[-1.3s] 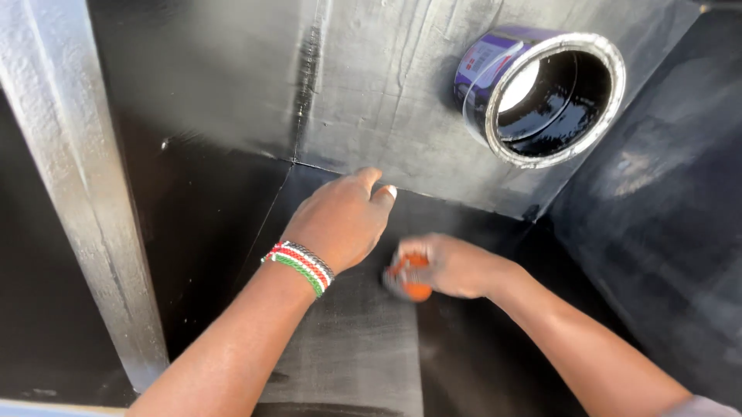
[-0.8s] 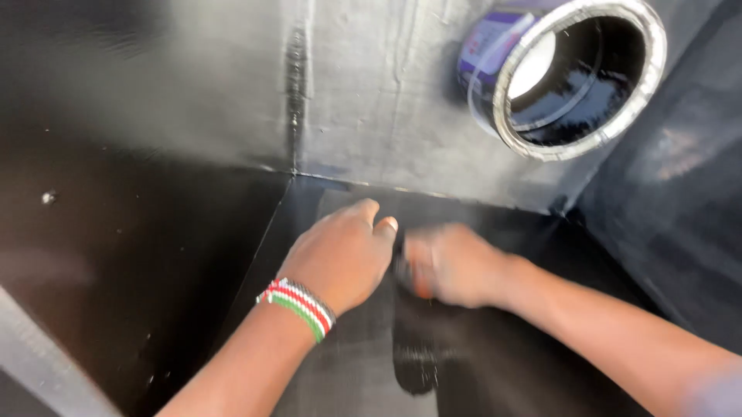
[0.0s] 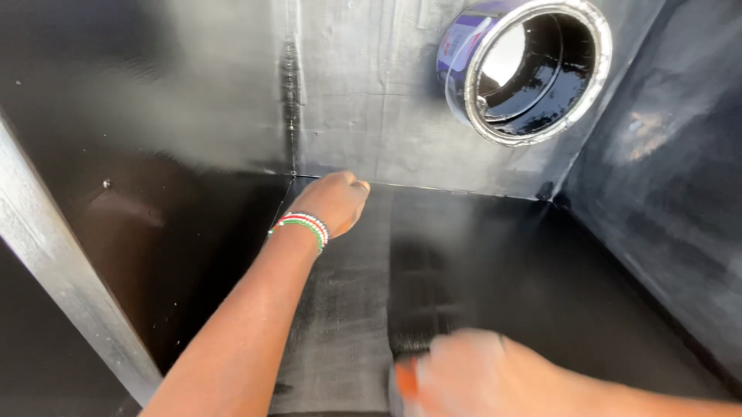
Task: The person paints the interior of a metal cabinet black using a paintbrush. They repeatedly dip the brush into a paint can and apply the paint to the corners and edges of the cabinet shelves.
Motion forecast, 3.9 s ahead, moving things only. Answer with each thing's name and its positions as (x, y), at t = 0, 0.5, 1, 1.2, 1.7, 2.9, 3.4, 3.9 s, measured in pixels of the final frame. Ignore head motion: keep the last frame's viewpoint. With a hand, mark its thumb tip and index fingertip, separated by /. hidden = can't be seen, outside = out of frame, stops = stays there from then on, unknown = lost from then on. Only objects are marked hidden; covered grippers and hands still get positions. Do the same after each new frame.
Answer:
orange-handled paintbrush: (408, 371) (389, 393) (379, 265) hidden hidden outside outside (597, 258)
left hand: (360, 195)/(351, 202) (343, 161)/(335, 180) (362, 166)/(351, 171) (355, 157)/(347, 155) (359, 153)/(326, 178) outside outside (449, 324)/(425, 273)
right hand: (431, 391)/(457, 408) (390, 416)/(429, 409) (380, 265)/(382, 259) (370, 353)/(381, 353) (355, 265)/(364, 264) outside outside (604, 253)/(651, 206)

